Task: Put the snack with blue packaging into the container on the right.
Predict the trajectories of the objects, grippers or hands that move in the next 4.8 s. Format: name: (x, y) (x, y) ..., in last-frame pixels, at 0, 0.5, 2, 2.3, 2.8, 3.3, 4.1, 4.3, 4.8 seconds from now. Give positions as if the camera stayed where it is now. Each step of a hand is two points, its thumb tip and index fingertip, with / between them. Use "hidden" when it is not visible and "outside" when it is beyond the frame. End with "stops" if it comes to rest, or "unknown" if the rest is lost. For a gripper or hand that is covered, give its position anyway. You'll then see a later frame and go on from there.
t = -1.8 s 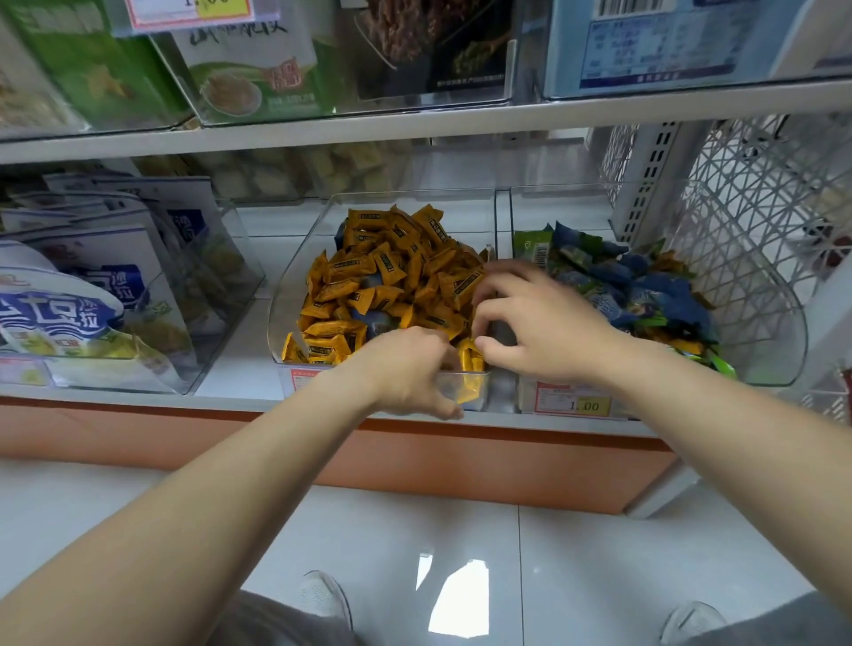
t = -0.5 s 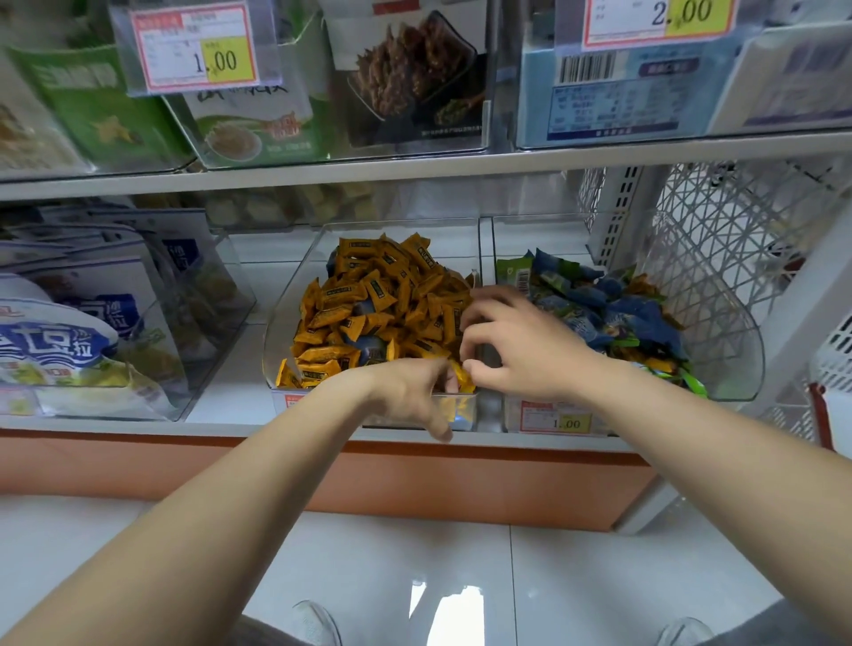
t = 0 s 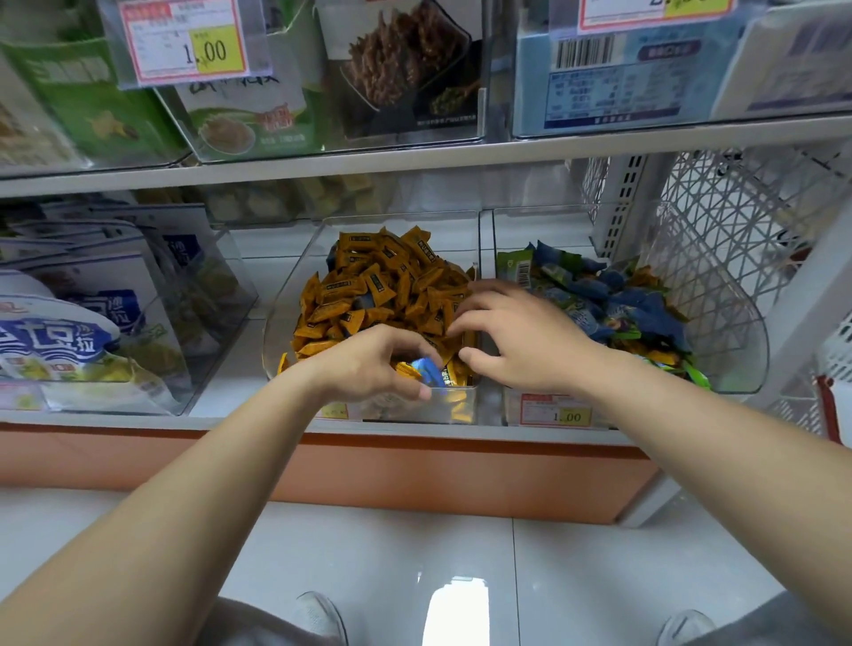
small blue snack packet: (427, 372) (455, 291) hidden hidden hidden hidden hidden hidden hidden
small blue snack packet: hidden hidden (356, 341) (361, 346) (315, 309) (366, 284) hidden hidden hidden
small blue snack packet: hidden hidden (378, 298) (376, 307) (395, 318) (412, 289) hidden hidden hidden
left hand: (435, 390)/(445, 368) (429, 294)/(427, 283) (369, 357)/(362, 326) (378, 351)/(370, 338) (331, 318)/(310, 300) (368, 299)/(349, 288) (317, 344)/(275, 298) (325, 343)/(317, 298) (341, 364)/(343, 364)
right hand: (458, 347)/(447, 336) (467, 294)/(462, 279) (377, 328)/(364, 294) (387, 313)/(366, 300) (382, 332)/(379, 311) (396, 281)/(385, 264) (394, 298)/(386, 290) (369, 354)/(352, 340) (379, 349)/(362, 341)

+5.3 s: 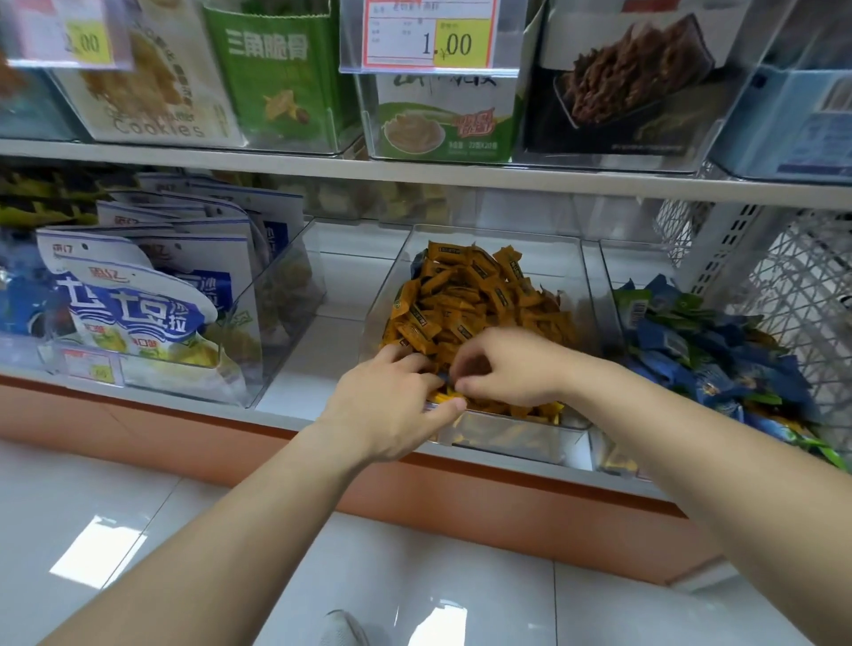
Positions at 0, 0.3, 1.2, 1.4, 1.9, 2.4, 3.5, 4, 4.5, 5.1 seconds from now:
small blue snack packet: (457, 381) (453, 381) (674, 309) (663, 312) hidden hidden hidden hidden hidden hidden
small blue snack packet: hidden hidden hidden hidden hidden hidden (343, 269) (342, 291) stops
small blue snack packet: hidden hidden hidden hidden hidden (414, 266) (427, 292) (416, 301) (413, 289) (417, 299)
left hand: (462, 396)/(446, 380) (459, 400)/(442, 383) (486, 374)/(480, 364) (474, 330)/(470, 324) (488, 353)/(473, 322) (472, 339)/(466, 318) (343, 266)/(337, 257) (343, 293)/(336, 279) stops
right hand: (453, 377)/(445, 380) (473, 376)/(446, 373) (652, 325)/(644, 287) (644, 320)/(646, 296) (443, 295)/(425, 282) (428, 259)/(410, 253) (427, 299)/(419, 277) (416, 309)/(400, 307) (414, 291)/(403, 291) (407, 315)/(405, 307)

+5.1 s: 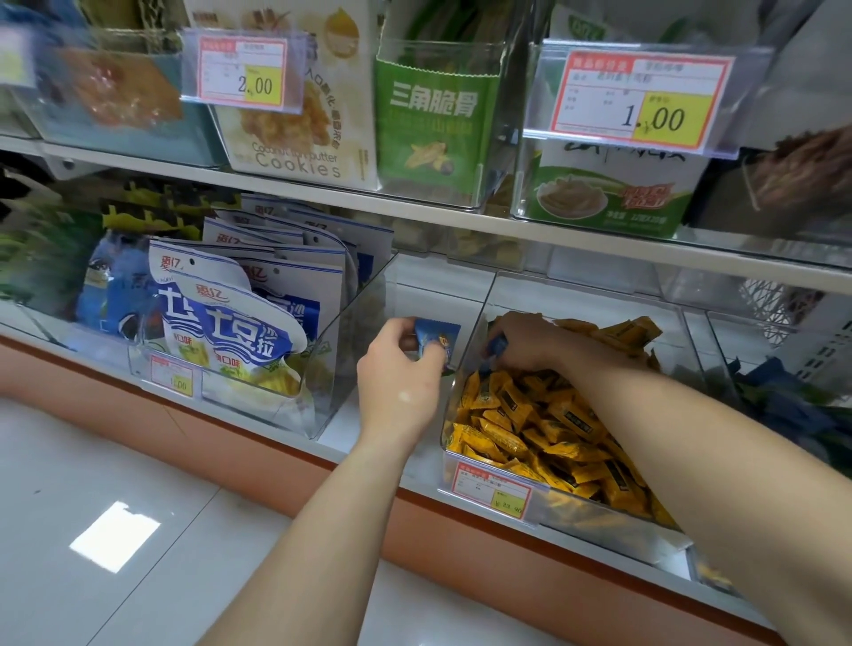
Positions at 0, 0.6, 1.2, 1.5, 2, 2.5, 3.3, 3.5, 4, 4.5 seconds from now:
small blue snack packet: (435, 337) (611, 346) hidden hidden hidden hidden hidden hidden hidden hidden
small blue snack packet: (497, 348) (676, 395) hidden hidden hidden hidden hidden hidden hidden hidden
small blue snack packet: hidden hidden hidden hidden hidden (532, 347) (448, 331) (437, 331) stops
small blue snack packet: hidden hidden hidden hidden hidden hidden hidden hidden (519, 334) (503, 325)
left hand: (435, 338)/(429, 322) (618, 351)/(594, 337) (533, 371)/(526, 339) (463, 384)/(458, 374) (462, 382)/(457, 370) (498, 366)/(476, 321) (453, 339)/(431, 316) (443, 339)/(421, 317) (436, 337)/(413, 319) (441, 340)/(419, 324)
right hand: (485, 364)/(482, 354) (648, 342)/(613, 348) (764, 361)/(795, 343) (544, 348)/(539, 344) (473, 380)/(472, 387) (548, 314)/(541, 322) (519, 346)/(521, 341) (526, 348)/(524, 336) (509, 349)/(517, 340) (495, 338)/(495, 314)

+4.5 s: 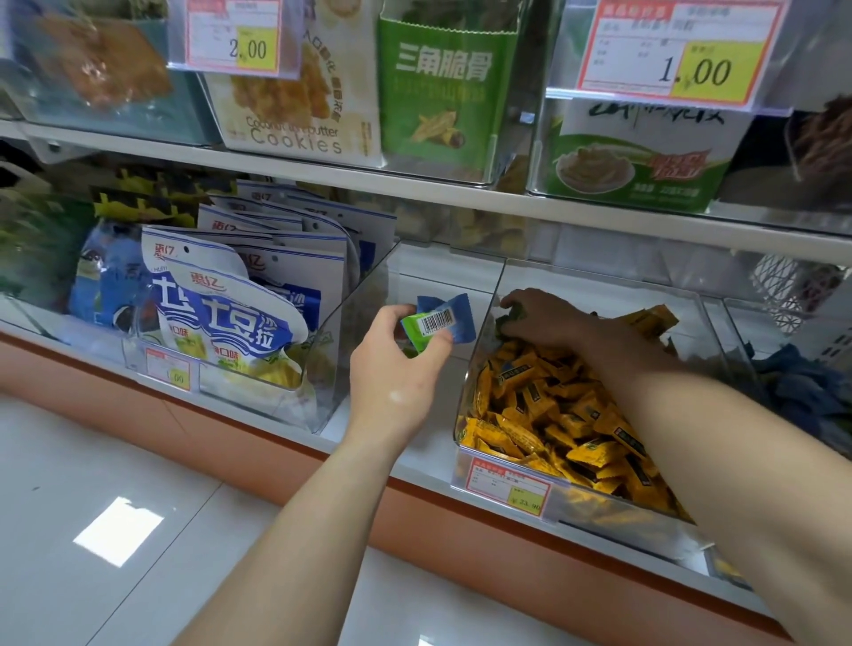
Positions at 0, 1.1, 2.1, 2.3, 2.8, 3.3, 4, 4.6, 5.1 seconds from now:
small blue snack packet: (439, 321) (638, 325) hidden hidden hidden hidden hidden hidden hidden
small blue snack packet: (510, 314) (717, 372) hidden hidden hidden hidden hidden hidden hidden
left hand: (449, 328)/(425, 311) (646, 338)/(616, 330) (781, 383)/(769, 364) (578, 375)/(572, 351) (464, 384)/(465, 361) (489, 402)/(489, 363) (492, 405)/(485, 369) (494, 405)/(486, 372) (482, 411)/(480, 378)
right hand: (501, 328)/(501, 303) (722, 320)/(689, 333) outside (767, 386)/(737, 372) (494, 409)/(489, 376) (505, 381)/(496, 382) (505, 404)/(488, 391) (487, 406)/(491, 398) (504, 365)/(513, 367)

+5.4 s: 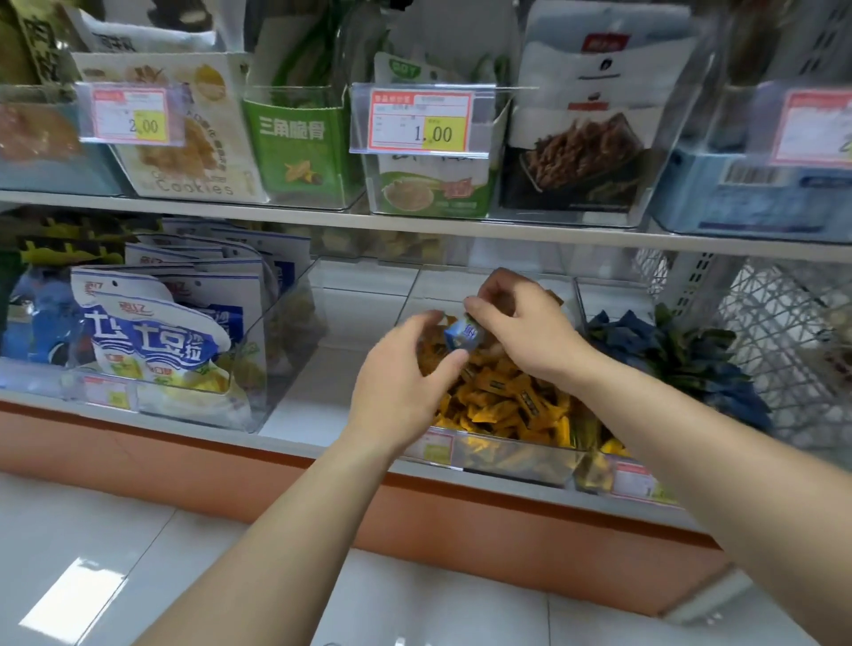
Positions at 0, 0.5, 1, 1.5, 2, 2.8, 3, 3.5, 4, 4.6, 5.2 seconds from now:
small blue snack packet: (462, 333) (677, 334) hidden hidden hidden hidden hidden hidden hidden hidden hidden
small blue snack packet: hidden hidden hidden hidden hidden (562, 362) (562, 362) (568, 336) (655, 343) hidden hidden
left hand: (463, 349)/(445, 316) (561, 376)/(556, 362) (577, 405)/(570, 355) (488, 366)/(479, 325) (558, 425)/(554, 359) (541, 360)/(543, 351) (533, 390)/(511, 382) (564, 327)/(557, 320) (564, 360)/(556, 352) (566, 319)/(572, 313) (551, 401)/(550, 390)
right hand: (464, 295)/(475, 308) (649, 336)/(657, 325) (590, 360)/(591, 325) (577, 380)/(565, 338) (579, 382)/(565, 342) (581, 384)/(566, 345) (581, 384)/(567, 346) (574, 365)/(568, 328) (648, 340)/(641, 324) (591, 336)/(585, 302) (658, 346)/(656, 363)

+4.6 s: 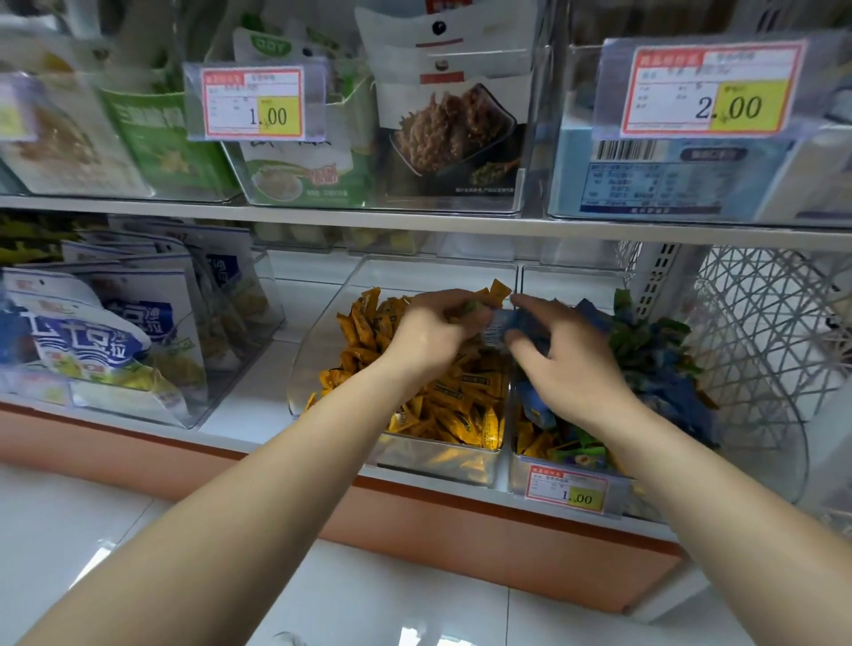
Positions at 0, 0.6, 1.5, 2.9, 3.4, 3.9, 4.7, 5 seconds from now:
left hand: (485, 312)/(493, 304) (475, 398)/(479, 386) (452, 398)/(474, 392) (491, 453)/(495, 396) (438, 368)/(444, 334) (475, 349)/(472, 318) unknown
right hand: (506, 330)/(506, 293) (588, 339)/(594, 357) (488, 391)/(487, 352) (492, 393)/(486, 360) (493, 392)/(487, 362) (494, 390)/(509, 322) stops

